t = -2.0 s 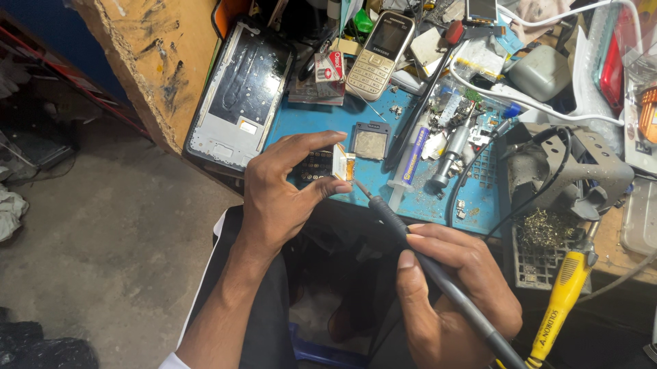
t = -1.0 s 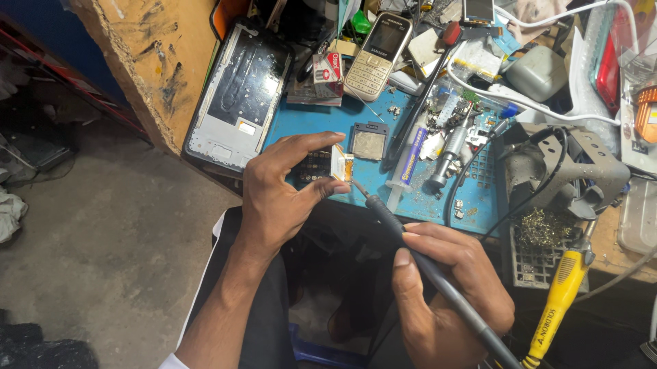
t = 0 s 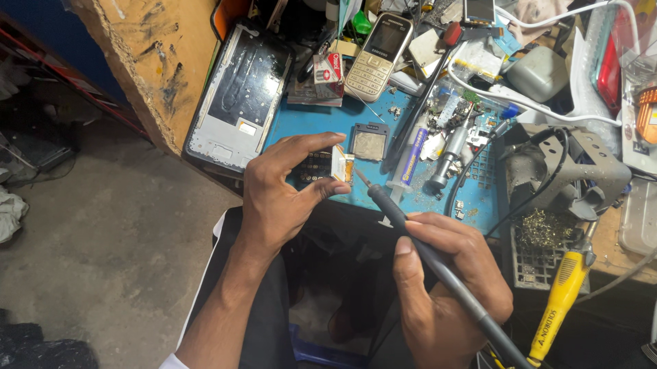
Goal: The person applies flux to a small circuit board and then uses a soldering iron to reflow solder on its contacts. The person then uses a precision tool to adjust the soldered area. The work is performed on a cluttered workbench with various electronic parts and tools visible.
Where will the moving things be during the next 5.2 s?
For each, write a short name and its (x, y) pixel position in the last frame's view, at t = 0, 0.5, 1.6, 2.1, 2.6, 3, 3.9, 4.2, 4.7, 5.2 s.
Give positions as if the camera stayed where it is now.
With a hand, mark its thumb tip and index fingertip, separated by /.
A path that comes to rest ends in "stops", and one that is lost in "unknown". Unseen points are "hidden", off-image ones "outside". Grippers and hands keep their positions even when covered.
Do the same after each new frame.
dark gray soldering iron: (425, 252) (424, 250) (423, 251) (421, 251) (423, 251) (429, 251) (445, 253) (446, 252) (435, 261) (432, 264)
right hand: (404, 239)/(412, 227) (402, 236)/(410, 224) (401, 239)/(409, 226) (400, 238)/(409, 227) (401, 237)/(412, 227) (410, 240)/(420, 227) (428, 247)/(440, 233) (431, 249)/(441, 234) (417, 252)/(425, 237) (412, 254)/(420, 239)

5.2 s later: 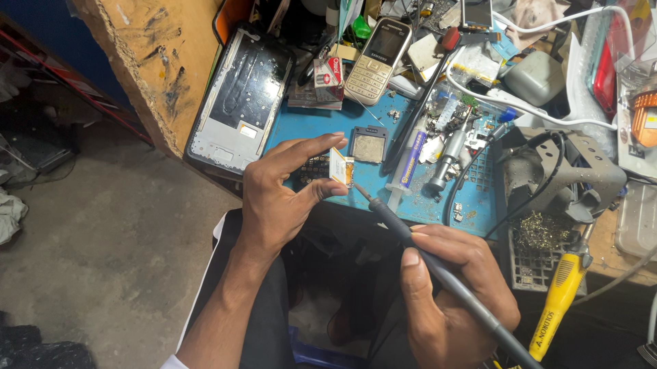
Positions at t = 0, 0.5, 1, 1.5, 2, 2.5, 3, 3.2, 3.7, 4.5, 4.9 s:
dark gray soldering iron: (431, 263) (456, 258) (469, 256) (469, 248) (471, 219) (470, 219) (470, 219) (470, 218) (469, 217) (452, 247) (431, 249)
right hand: (411, 254)/(420, 239) (441, 253)/(449, 240) (456, 252)/(462, 244) (454, 240)/(462, 233) (447, 208)/(460, 197) (447, 209)/(458, 199) (448, 209)/(457, 200) (447, 208)/(459, 198) (446, 210)/(458, 199) (435, 241)/(445, 229) (413, 243)/(419, 227)

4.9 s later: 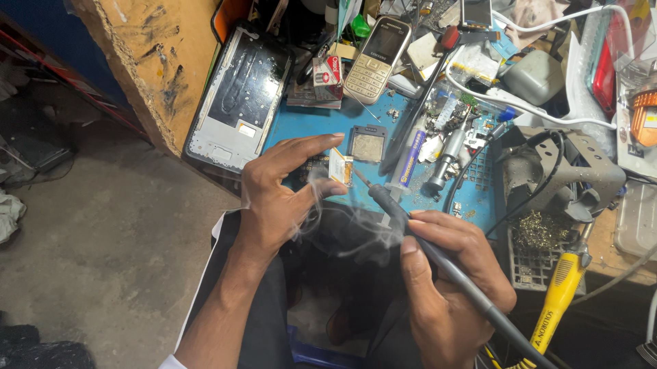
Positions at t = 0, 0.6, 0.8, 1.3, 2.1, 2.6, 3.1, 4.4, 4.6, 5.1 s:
dark gray soldering iron: (428, 248) (425, 248) (425, 251) (422, 254) (418, 258) (417, 261) (416, 266) stops
right hand: (410, 242)/(416, 226) (405, 239)/(411, 224) (406, 242)/(412, 227) (401, 244)/(408, 230) (398, 246)/(408, 233) (398, 249)/(408, 235) (398, 256)/(408, 243) (398, 257)/(409, 248) (397, 256)/(409, 247) (399, 255)/(410, 242)

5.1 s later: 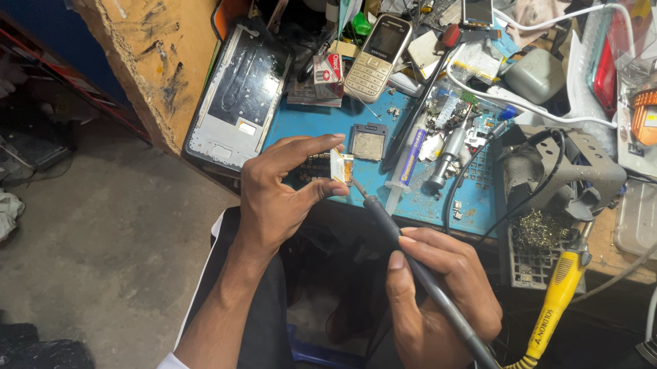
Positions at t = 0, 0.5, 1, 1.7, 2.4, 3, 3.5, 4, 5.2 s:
dark gray soldering iron: (416, 265) (414, 257) (414, 255) (414, 253) (415, 256) (415, 252) (412, 251) (411, 257) (409, 263)
right hand: (399, 254)/(410, 241) (394, 242)/(405, 231) (396, 241)/(404, 229) (395, 238)/(405, 227) (397, 242)/(405, 229) (395, 237)/(405, 227) (393, 238)/(403, 227) (393, 245)/(400, 230) (391, 252)/(399, 237)

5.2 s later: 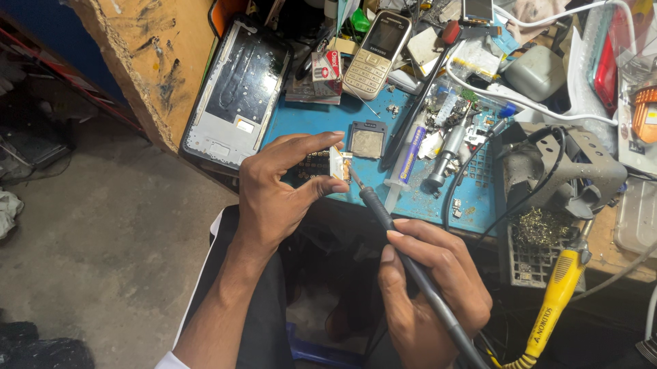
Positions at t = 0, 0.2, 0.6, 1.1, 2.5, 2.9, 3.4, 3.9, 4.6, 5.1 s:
dark gray soldering iron: (409, 261) (412, 263) (411, 264) (411, 268) (416, 274) (416, 274) (419, 271) (425, 255) (420, 256) (426, 269)
right hand: (391, 249)/(398, 235) (393, 251)/(400, 237) (393, 252)/(400, 238) (394, 259)/(400, 246) (397, 262)/(405, 251) (396, 262)/(404, 252) (400, 259)/(408, 247) (406, 244)/(414, 231) (400, 246)/(408, 233) (404, 258)/(413, 247)

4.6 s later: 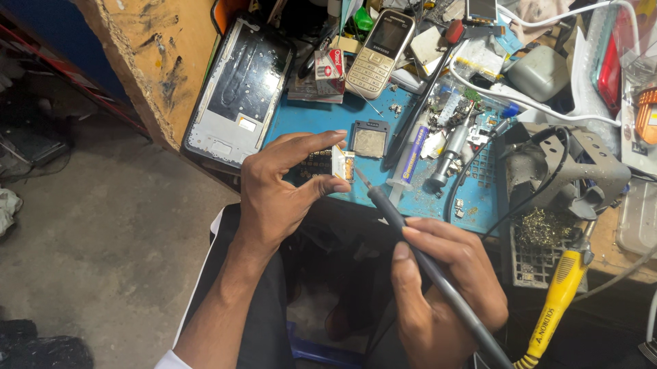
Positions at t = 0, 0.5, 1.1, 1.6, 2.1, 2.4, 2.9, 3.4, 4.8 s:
dark gray soldering iron: (422, 256) (428, 269) (430, 269) (425, 261) (418, 251) (420, 249) (426, 248) (421, 251) (421, 260)
right hand: (402, 246)/(411, 233) (406, 258)/(416, 247) (409, 259)/(419, 247) (404, 249)/(414, 236) (400, 238)/(407, 226) (401, 236)/(408, 225) (402, 233)/(411, 222) (401, 237)/(411, 226) (404, 247)/(414, 235)

